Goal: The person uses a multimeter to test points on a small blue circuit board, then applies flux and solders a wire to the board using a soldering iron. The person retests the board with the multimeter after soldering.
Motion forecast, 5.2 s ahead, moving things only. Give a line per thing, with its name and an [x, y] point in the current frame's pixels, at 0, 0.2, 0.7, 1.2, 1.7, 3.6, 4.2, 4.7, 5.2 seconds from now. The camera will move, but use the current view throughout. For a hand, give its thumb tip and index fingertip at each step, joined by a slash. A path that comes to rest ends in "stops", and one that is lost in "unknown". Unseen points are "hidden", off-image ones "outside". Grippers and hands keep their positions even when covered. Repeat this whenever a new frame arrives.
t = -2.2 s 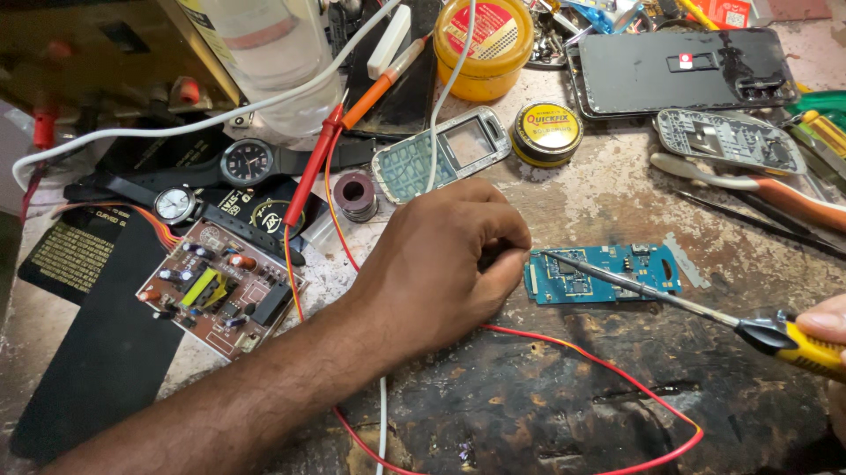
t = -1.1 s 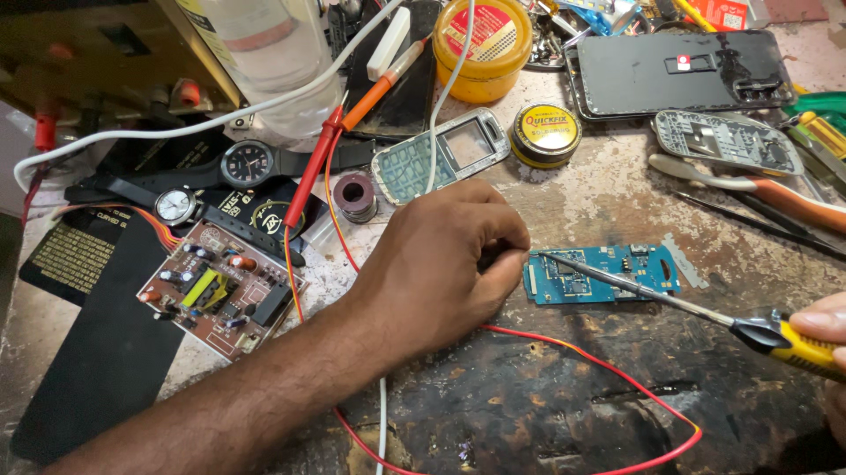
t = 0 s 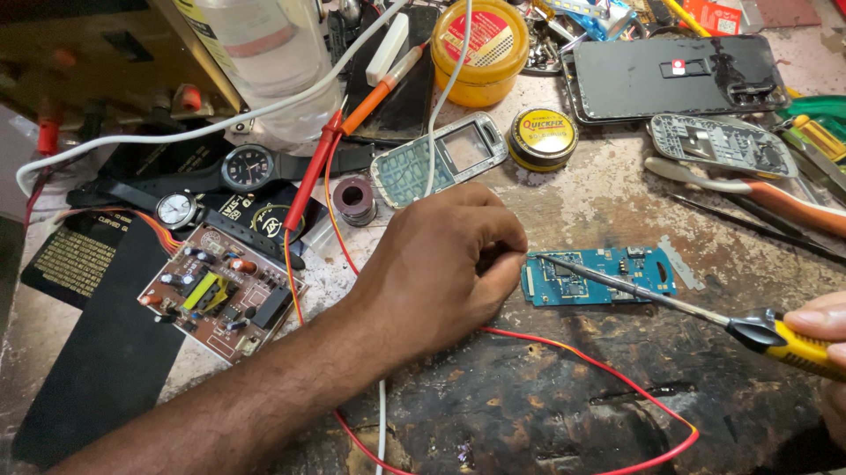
yellow-handled soldering iron: hidden hidden hidden hidden hidden hidden hidden outside [825, 194]
maroon solder wire spool: [354, 201] [354, 201] [354, 201] [354, 201] [354, 201] hidden [384, 208] hidden hidden
left hand: [512, 259]/[511, 250] [512, 259]/[511, 253] [516, 260]/[514, 252] [518, 259]/[512, 250] [515, 260]/[512, 253] [400, 200]/[420, 168] [409, 244]/[416, 191] [525, 242]/[531, 219] [519, 235]/[527, 210]

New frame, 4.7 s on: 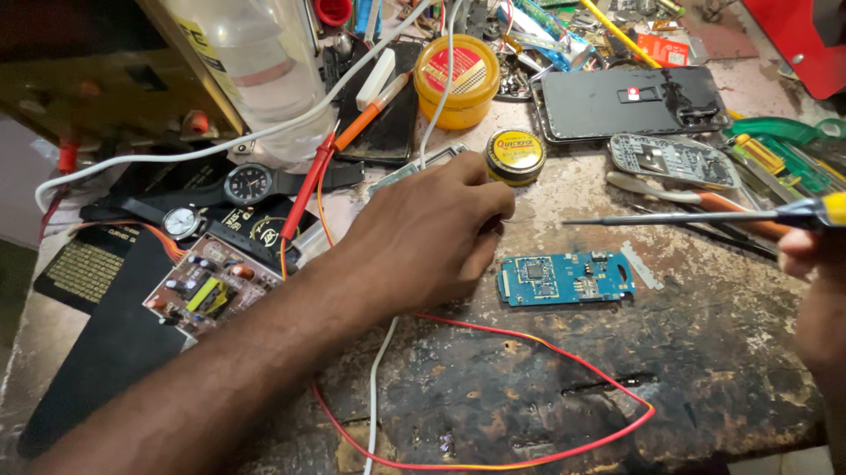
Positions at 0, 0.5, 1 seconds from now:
yellow-handled soldering iron: [804, 214] [769, 197] [769, 195]
right hand: [801, 226]/[796, 250] [829, 208]/[775, 221] [826, 210]/[772, 218]

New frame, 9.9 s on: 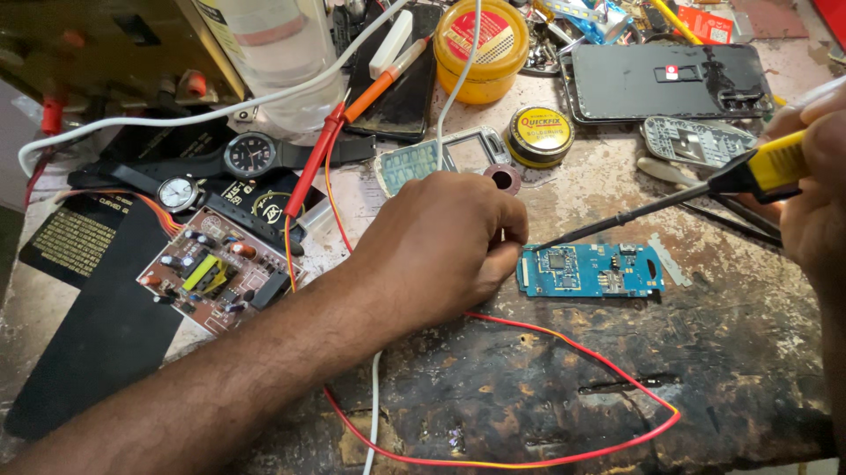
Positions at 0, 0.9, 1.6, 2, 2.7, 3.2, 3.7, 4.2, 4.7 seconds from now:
small blue circuit board: [591, 270] [591, 270] [591, 270] [574, 298] [654, 194] [620, 129] [621, 134] [619, 164] [618, 200]
left hand: [511, 249]/[514, 243] [498, 283]/[497, 255] [544, 347]/[515, 256] [531, 340]/[523, 269] [597, 163]/[602, 189] [555, 91]/[562, 106] [570, 94]/[560, 114] [572, 103]/[570, 120] [584, 115]/[563, 136]

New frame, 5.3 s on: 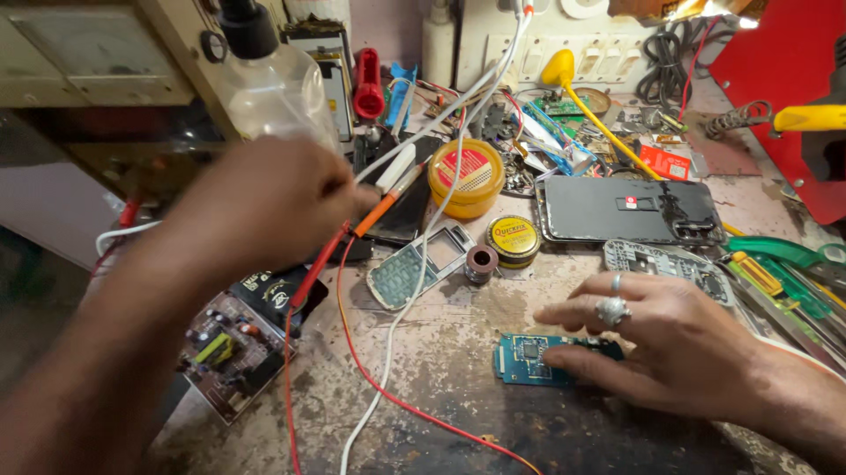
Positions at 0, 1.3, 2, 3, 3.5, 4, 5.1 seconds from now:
small blue circuit board: [559, 360] [554, 361] [554, 361] [554, 361] [543, 351] [546, 326] [541, 334]
red test probe: [319, 267] [411, 305] [411, 291] [456, 347] [462, 355] stops
orange test probe with LED tip: [386, 202] [684, 265] [659, 322] [670, 331] [626, 406] [648, 368] [647, 374]
left hand: [365, 202]/[334, 218] [502, 224]/[544, 175] [476, 275]/[497, 279] [491, 324]/[491, 298] [492, 333]/[493, 304] [478, 336]/[481, 302] [480, 339]/[479, 310]
right hand: [557, 363]/[539, 319] [647, 276]/[638, 253] [586, 315]/[567, 282] [570, 322]/[561, 309] [541, 397]/[550, 335] [553, 353]/[547, 290] [563, 343]/[547, 317]

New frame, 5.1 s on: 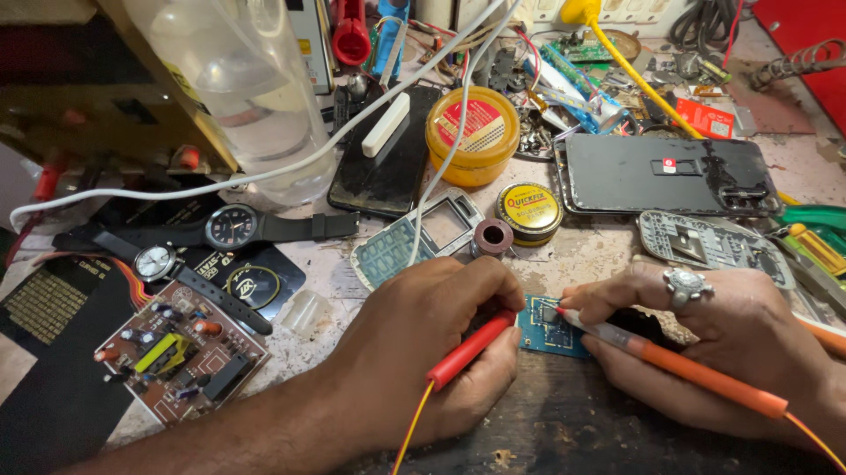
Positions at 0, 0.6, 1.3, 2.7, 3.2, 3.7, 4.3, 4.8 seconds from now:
orange test probe with LED tip: [674, 363] [676, 322] [667, 310] stops
right hand: [608, 346]/[589, 313] [606, 332]/[586, 300] [599, 329]/[581, 296] [595, 325]/[576, 294] [596, 321]/[578, 298] stops

